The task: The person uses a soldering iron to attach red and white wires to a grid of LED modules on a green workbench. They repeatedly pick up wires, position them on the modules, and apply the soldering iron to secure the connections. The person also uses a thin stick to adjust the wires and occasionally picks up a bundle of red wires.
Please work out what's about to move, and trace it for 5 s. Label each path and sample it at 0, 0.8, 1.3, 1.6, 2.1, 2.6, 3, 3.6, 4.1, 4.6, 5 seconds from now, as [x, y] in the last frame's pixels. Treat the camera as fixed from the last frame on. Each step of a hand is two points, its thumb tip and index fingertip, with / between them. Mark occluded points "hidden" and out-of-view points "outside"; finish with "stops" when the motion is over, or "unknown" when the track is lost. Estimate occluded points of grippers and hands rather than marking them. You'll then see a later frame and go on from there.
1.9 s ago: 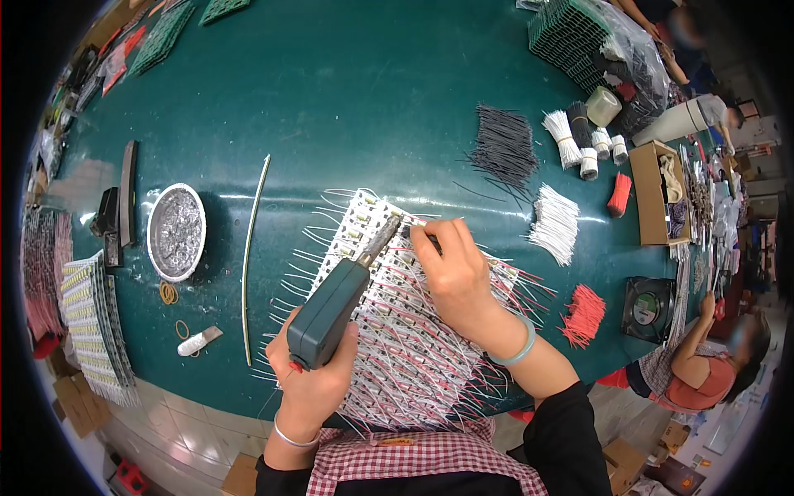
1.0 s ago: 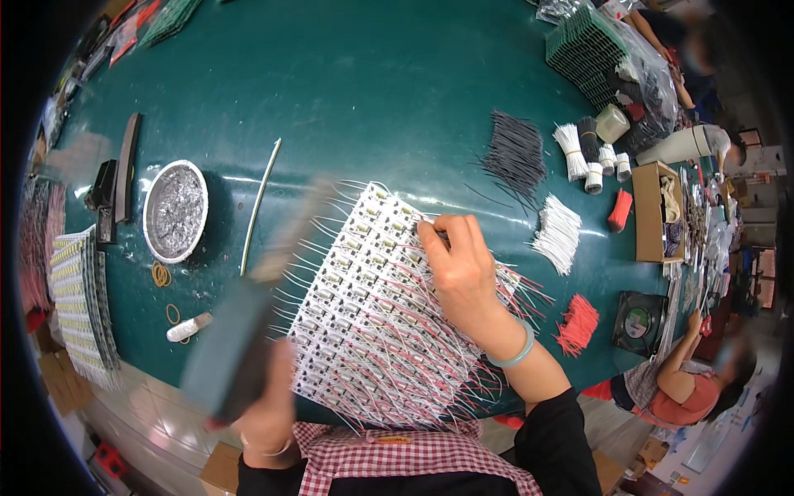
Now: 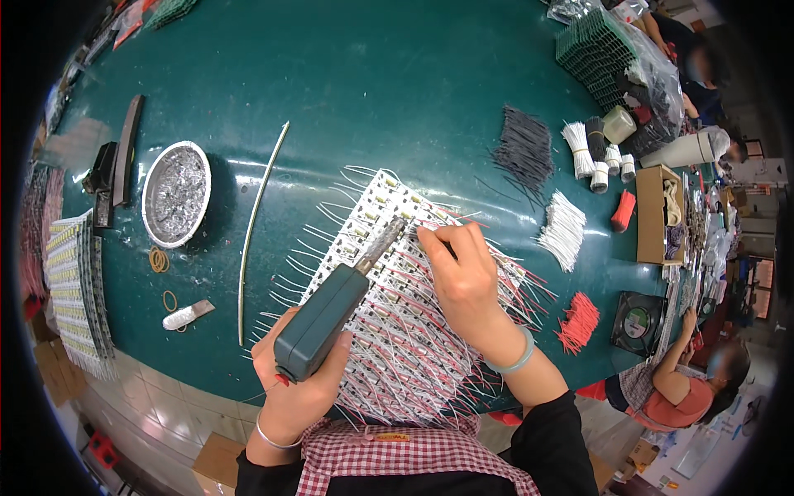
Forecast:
dark green soldering gun: [330, 308] [344, 303] [327, 310] [315, 311] [319, 326] [331, 321] [336, 320] [321, 326] [300, 334] [317, 337] [322, 335]
small bunch of short black wires: [419, 231] [416, 234] [417, 236] [435, 238] [409, 249] [408, 248] [408, 247] [408, 247] [443, 287] [400, 266] [400, 264]
left hand: [343, 335]/[330, 317] [349, 326]/[339, 323] [341, 334]/[332, 318] [331, 337]/[319, 319] [329, 349]/[321, 332] [335, 345]/[326, 333] [339, 344]/[327, 339] [328, 350]/[322, 337] [313, 358]/[302, 339] [322, 361]/[315, 349] [326, 358]/[317, 348]
right hand: [434, 259]/[425, 229] [436, 257]/[426, 231] [434, 256]/[427, 231] [454, 265]/[446, 236] [430, 278]/[418, 248] [426, 273]/[417, 247] [426, 273]/[417, 247] [427, 273]/[418, 246] [469, 316]/[461, 287] [421, 287]/[409, 265] [422, 287]/[408, 263]

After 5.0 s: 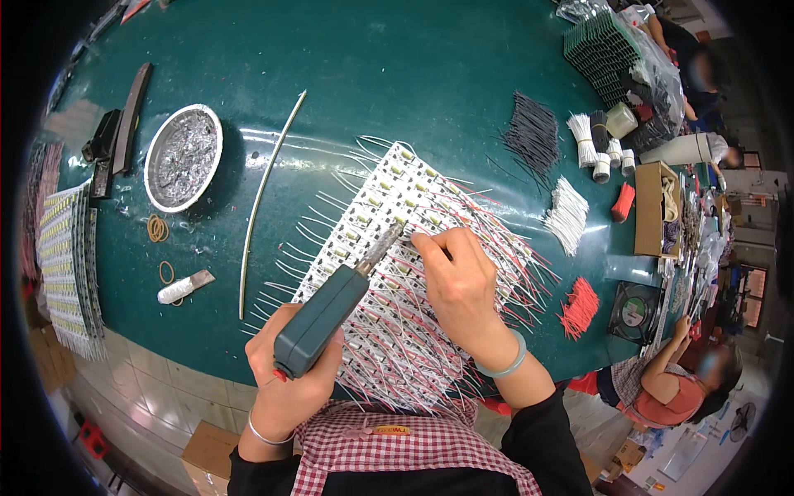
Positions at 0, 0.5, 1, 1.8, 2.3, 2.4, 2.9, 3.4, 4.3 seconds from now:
dark green soldering gun: [330, 308] [334, 307] [334, 307] [305, 318] [319, 326] [321, 325] [322, 323] [312, 329] [312, 342]
small bunch of short black wires: [411, 238] [410, 238] [411, 236] [453, 279] [403, 256] [402, 257] [402, 256] [404, 258] [393, 271]
left hand: [333, 332]/[324, 321] [337, 329]/[324, 326] [337, 331]/[323, 330] [317, 346]/[306, 325] [323, 351]/[312, 336] [325, 347]/[314, 335] [325, 348]/[312, 344] [319, 354]/[311, 340] [316, 361]/[307, 350]
right hand: [432, 262]/[419, 237] [431, 260]/[419, 237] [430, 254]/[422, 235] [477, 300]/[470, 274] [421, 276]/[410, 253] [421, 276]/[411, 253] [422, 276]/[412, 253] [427, 276]/[416, 252] [411, 289]/[402, 266]

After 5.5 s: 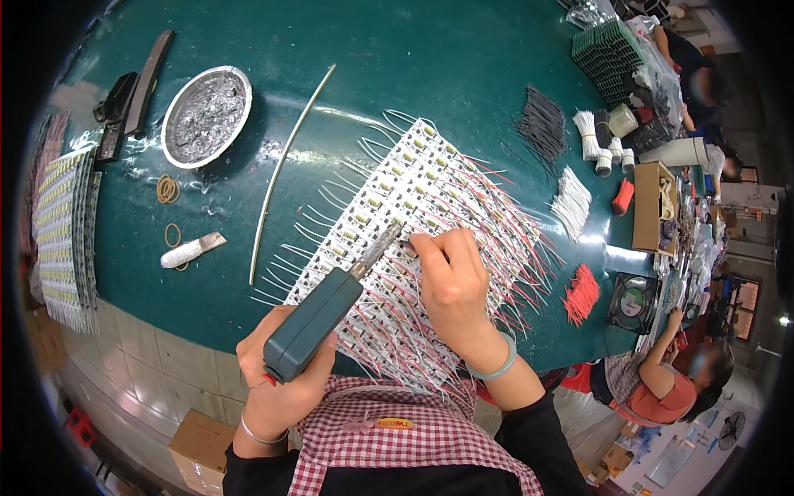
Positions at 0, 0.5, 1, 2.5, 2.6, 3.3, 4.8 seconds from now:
dark green soldering gun: [321, 311] [327, 307] [270, 309] [330, 309] [330, 309] [220, 292] [319, 312]
left hand: [325, 334]/[317, 320] [329, 327]/[320, 322] [286, 335]/[257, 310] [334, 333]/[328, 321] [334, 333]/[328, 322] [251, 318]/[224, 292] [332, 334]/[323, 318]

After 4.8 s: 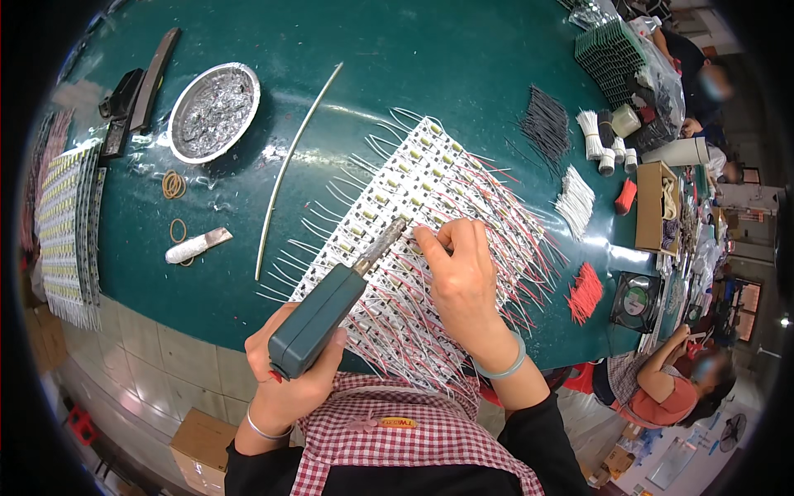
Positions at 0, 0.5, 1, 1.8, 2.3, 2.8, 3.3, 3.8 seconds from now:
dark green soldering gun: [325, 308] [176, 273] [298, 294] [326, 290] [319, 312] [334, 312] [338, 310] [144, 244]
small bunch of short black wires: hidden hidden [380, 306] [407, 256] [421, 231] [424, 226] [422, 220] [422, 216]
left hand: [337, 330]/[329, 314] [216, 282]/[196, 271] [347, 335]/[313, 289] [352, 325]/[337, 299] [341, 335]/[327, 314] [348, 336]/[337, 320] [346, 334]/[336, 322] [175, 265]/[159, 255]
right hand: [434, 255]/[424, 231] [441, 261]/[431, 233] [395, 315]/[380, 289] [400, 311]/[385, 294] [424, 241]/[426, 229] [420, 232]/[428, 226] [421, 226]/[431, 228] [422, 224]/[429, 221]

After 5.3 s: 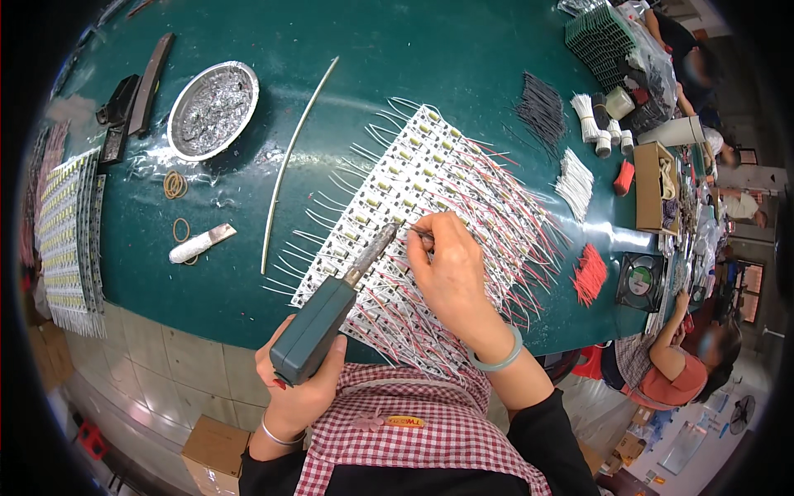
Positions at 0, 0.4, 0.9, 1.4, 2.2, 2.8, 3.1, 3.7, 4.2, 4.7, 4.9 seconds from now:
dark green soldering gun: [319, 319] [328, 316] [325, 322] [313, 324] [309, 336] [322, 333] [314, 337] [300, 340] [296, 348] [305, 349] [308, 348]
small bunch of short black wires: [422, 233] [421, 233] [420, 233] [432, 229] [407, 242] [406, 243] [406, 243] [453, 242] [403, 263] stops
left hand: [340, 340]/[327, 322] [343, 336]/[335, 324] [341, 341]/[334, 329] [335, 344]/[323, 329] [329, 356]/[317, 341] [333, 352]/[325, 343] [331, 355]/[322, 345] [322, 359]/[309, 344] [318, 366]/[304, 351] [322, 368]/[313, 356] [323, 367]/[315, 357]
right hand: [413, 239]/[421, 231] [412, 239]/[421, 230] [413, 237]/[421, 231] [438, 239]/[441, 232] [405, 249]/[409, 241] [404, 249]/[409, 240] [403, 249]/[409, 242] [454, 256]/[455, 242] [396, 267]/[402, 260] stops

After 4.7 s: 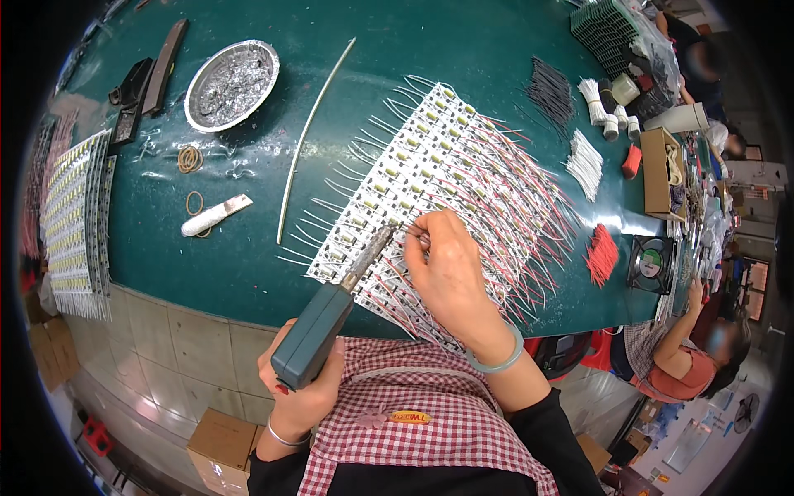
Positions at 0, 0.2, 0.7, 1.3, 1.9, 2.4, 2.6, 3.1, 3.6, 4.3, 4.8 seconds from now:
dark green soldering gun: [319, 324] [322, 323] [326, 323] [326, 321] [185, 361] [219, 307] [248, 326] [296, 336] [318, 336] [300, 341] [319, 334]
small bunch of short black wires: [418, 236] [418, 235] [417, 236] [416, 230] [419, 227] [417, 229] [458, 230] [410, 252] [407, 252] [404, 246] hidden
left hand: [336, 344]/[327, 331] [337, 344]/[330, 332] [337, 342]/[331, 333] [340, 342]/[333, 329] [232, 334]/[203, 314] [260, 318]/[235, 297] [283, 338]/[259, 315] [323, 353]/[307, 335] [331, 353]/[325, 344] [321, 355]/[311, 342] [329, 352]/[323, 342]
right hand: [413, 238]/[420, 232] [413, 237]/[419, 232] [413, 237]/[418, 232] [414, 233]/[418, 231] [414, 234]/[420, 231] [420, 238]/[424, 234] [461, 241]/[460, 229] [403, 253]/[406, 246] stops

